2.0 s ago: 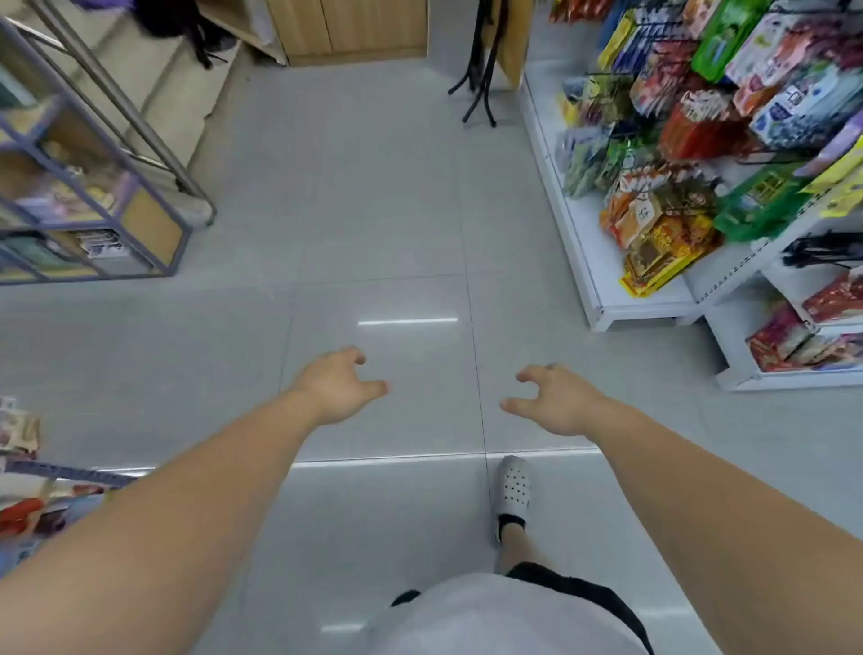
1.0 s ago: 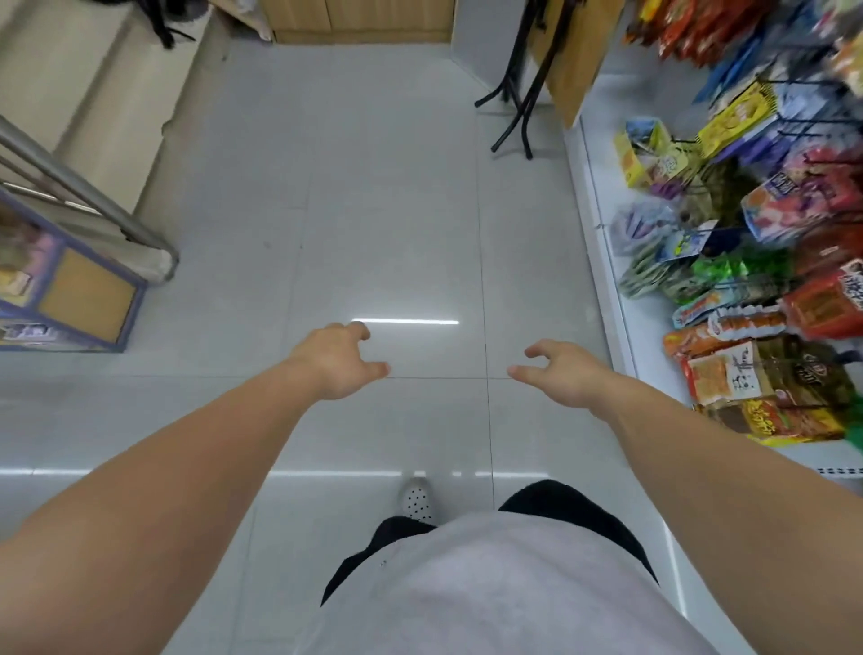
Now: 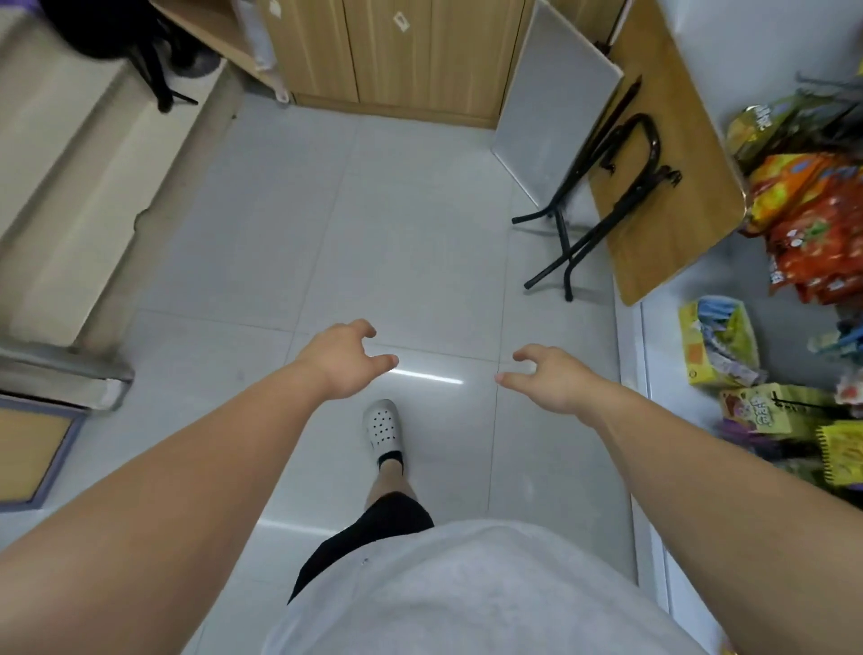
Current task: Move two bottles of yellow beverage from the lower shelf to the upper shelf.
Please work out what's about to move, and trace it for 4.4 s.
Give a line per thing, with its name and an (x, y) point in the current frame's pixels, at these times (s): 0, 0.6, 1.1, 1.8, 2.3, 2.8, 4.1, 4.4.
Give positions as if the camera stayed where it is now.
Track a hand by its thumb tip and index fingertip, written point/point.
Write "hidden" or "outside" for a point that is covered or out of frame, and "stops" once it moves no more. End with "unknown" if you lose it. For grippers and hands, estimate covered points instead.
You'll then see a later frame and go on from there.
left hand: (395, 356)/(371, 332) (377, 124)/(361, 121) (429, 4)/(411, 7) outside outside outside outside outside
right hand: (494, 372)/(512, 354) (451, 143)/(470, 152) (495, 10)/(508, 27) outside outside outside outside outside

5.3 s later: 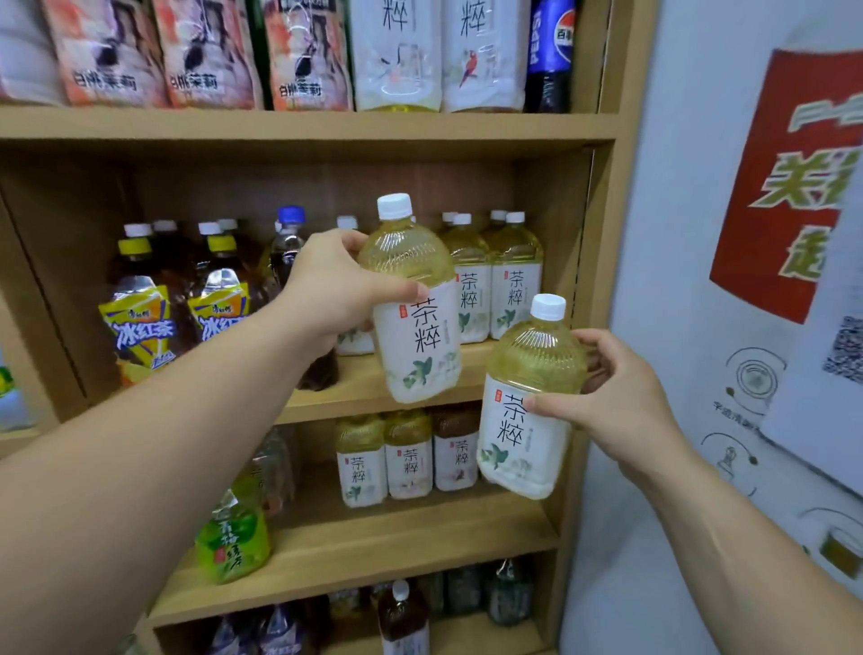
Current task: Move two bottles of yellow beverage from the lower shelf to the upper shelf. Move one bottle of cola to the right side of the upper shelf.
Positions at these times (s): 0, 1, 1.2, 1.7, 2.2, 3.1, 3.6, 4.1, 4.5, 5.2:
yellow tea bottle with green-leaf white label: (410, 303) (409, 305) (418, 303) (430, 299) (436, 297) (476, 289) (476, 289) (479, 282) stops
yellow tea bottle with green-leaf white label: (531, 398) (514, 300) (517, 300) (520, 293) (527, 281) (535, 281) stops
Pepsi cola bottle: (290, 263) (290, 263) (290, 263) (290, 263) (290, 263) (290, 263) (290, 263) (290, 263) (303, 294) (328, 295)
left hand: (428, 299)/(388, 258) (420, 333)/(375, 280) (428, 331)/(387, 282) (431, 333)/(398, 277) (435, 333)/(409, 279) (475, 319)/(449, 282) (478, 322)/(450, 281) (328, 349)/(315, 317) (305, 358)/(293, 314) (330, 380)/(318, 322)
right hand: (522, 410)/(555, 344) (515, 301)/(545, 252) (526, 301)/(561, 249) (504, 348)/(508, 292) (517, 330)/(517, 278) (523, 340)/(536, 296) (521, 343)/(529, 295) (379, 335)/(389, 297) (315, 341)/(314, 303) (334, 349)/(355, 312)

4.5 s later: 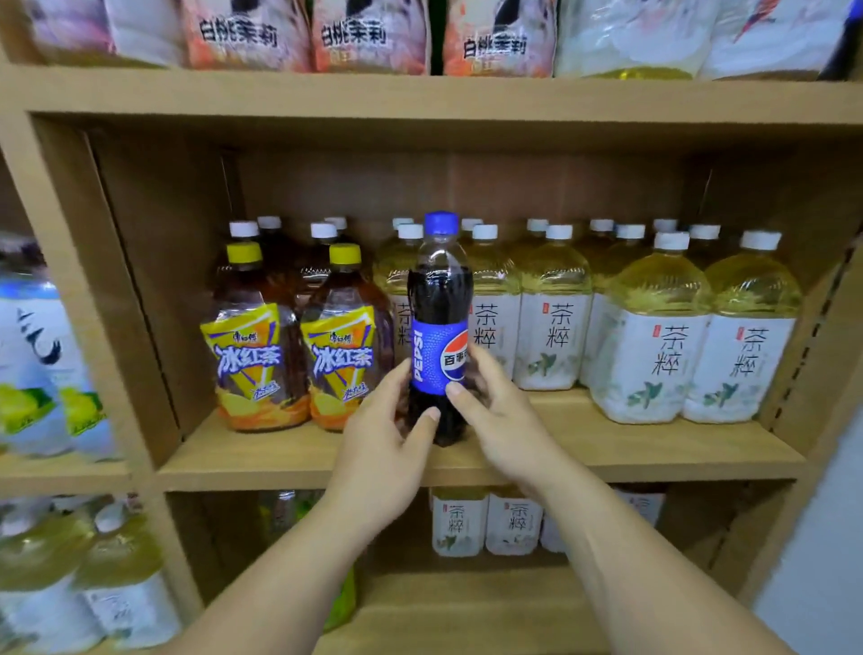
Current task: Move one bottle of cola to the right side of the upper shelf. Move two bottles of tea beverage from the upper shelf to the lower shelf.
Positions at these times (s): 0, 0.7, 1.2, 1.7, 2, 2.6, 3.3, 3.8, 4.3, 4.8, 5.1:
Pepsi cola bottle: (440, 328) (499, 340) outside outside outside outside outside outside stops
yellow tea bottle with pink-flower white label: (634, 38) (634, 38) (634, 38) (634, 38) (634, 38) (634, 38) (634, 38) outside outside outside outside
brown tea bottle with red-bird white label: (771, 38) (771, 38) (771, 38) (771, 38) (771, 38) (771, 38) (771, 38) outside outside outside outside
left hand: (433, 408)/(421, 351) (470, 447)/(460, 368) (791, 320)/(826, 183) (839, 2)/outside (799, 30)/outside (797, 58)/outside (757, 20)/outside outside outside outside outside
right hand: (444, 386)/(449, 339) (484, 410)/(507, 358) (848, 257)/outside outside outside (842, 23)/outside outside outside outside outside outside

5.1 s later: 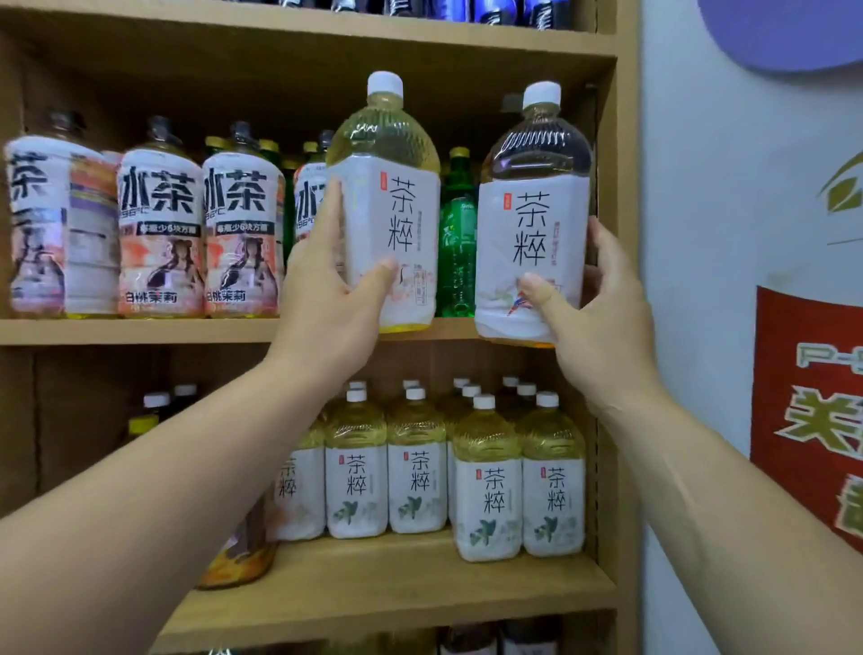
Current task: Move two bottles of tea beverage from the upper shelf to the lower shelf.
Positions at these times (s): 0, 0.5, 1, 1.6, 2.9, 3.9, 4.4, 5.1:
yellow tea bottle with pink-flower white label: (383, 205) (280, 428) (309, 515) outside outside outside outside outside
brown tea bottle with red-bird white label: (533, 219) (474, 389) (422, 511) outside outside outside outside outside
left hand: (387, 258)/(327, 174) (278, 487)/(220, 412) (311, 570)/(264, 500) outside outside outside outside outside
right hand: (524, 278)/(580, 211) (473, 472)/(519, 389) (430, 573)/(465, 492) outside outside outside outside outside

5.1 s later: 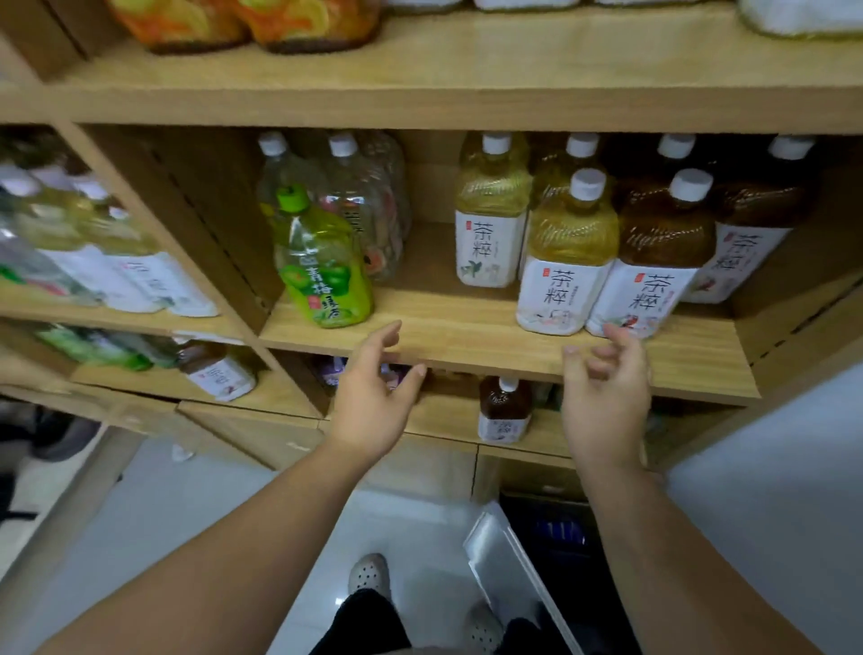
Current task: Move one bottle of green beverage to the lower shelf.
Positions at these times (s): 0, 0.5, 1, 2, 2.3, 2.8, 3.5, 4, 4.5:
green plum tea bottle with green cap: (321, 262) (321, 262) (314, 266) (179, 409) (117, 433) (33, 402) (148, 372) (167, 363) (177, 348)
left hand: (419, 367)/(395, 322) (266, 309)/(237, 263) (295, 274)/(290, 241) (162, 438)/(138, 378) (97, 458)/(82, 405) (18, 421)/(9, 376) (139, 385)/(134, 351) (163, 391)/(133, 359) (181, 374)/(151, 348)
right hand: (571, 345)/(603, 325) (325, 269)/(353, 235) (313, 274)/(342, 236) (187, 423)/(200, 369) (126, 442)/(129, 395) (37, 412)/(41, 375) (142, 378)/(166, 353) (173, 394)/(188, 377) (201, 384)/(238, 359)

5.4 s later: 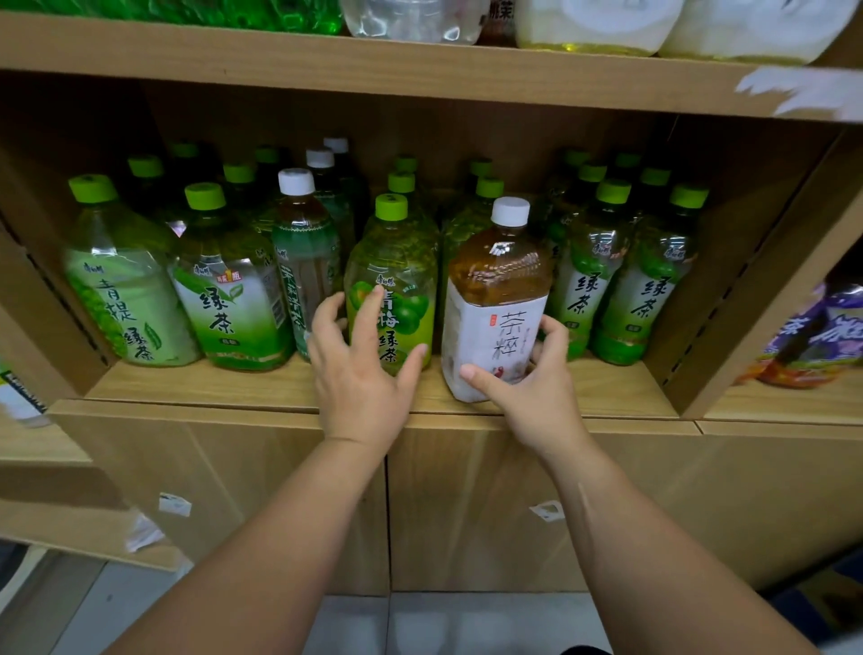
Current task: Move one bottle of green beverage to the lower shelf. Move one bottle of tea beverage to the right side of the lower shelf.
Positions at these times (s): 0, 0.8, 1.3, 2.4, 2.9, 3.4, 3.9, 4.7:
green plum tea bottle with green cap: (391, 286) (372, 290) (372, 290) (372, 290) (372, 290) (372, 290) (372, 290) hidden
brown tea bottle with red-bird white label: (494, 303) (486, 300) outside outside outside hidden hidden outside
yellow tea bottle with green-leaf white label: (755, 27) (755, 27) (755, 27) (744, 34) (787, 30) outside outside outside
left hand: (417, 346)/(371, 291) (487, 342)/(450, 254) unknown
right hand: (461, 373)/(521, 319) (494, 372)/(523, 299) outside outside outside unknown

